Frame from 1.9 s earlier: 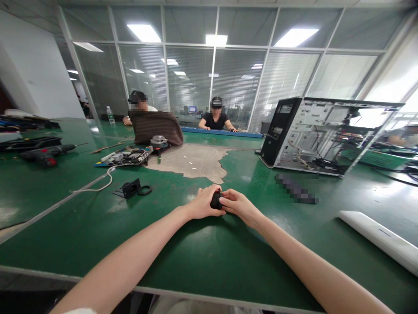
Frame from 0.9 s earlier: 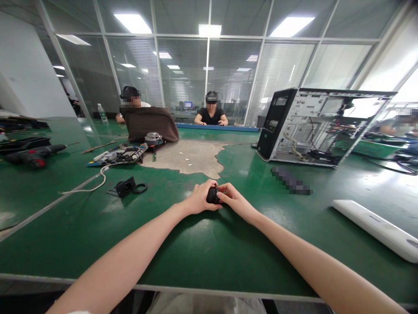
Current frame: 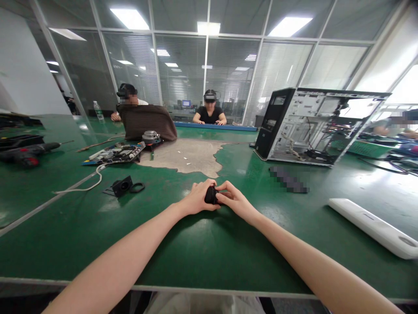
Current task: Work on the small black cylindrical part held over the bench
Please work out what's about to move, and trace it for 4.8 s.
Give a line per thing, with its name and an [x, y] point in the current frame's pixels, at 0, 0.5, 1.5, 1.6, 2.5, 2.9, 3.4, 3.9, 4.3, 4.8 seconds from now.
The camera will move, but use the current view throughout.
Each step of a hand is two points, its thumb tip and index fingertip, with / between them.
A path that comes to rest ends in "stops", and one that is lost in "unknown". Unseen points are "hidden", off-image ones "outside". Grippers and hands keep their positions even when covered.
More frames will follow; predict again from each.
right hand: [218, 197]/[218, 192] [217, 197]/[221, 193] [217, 199]/[218, 192] [217, 197]/[218, 192] [216, 199]/[219, 193] [217, 194]/[217, 190] [217, 194]/[218, 191] [217, 194]/[219, 192] [218, 195]/[220, 192] [254, 170]/[257, 168]

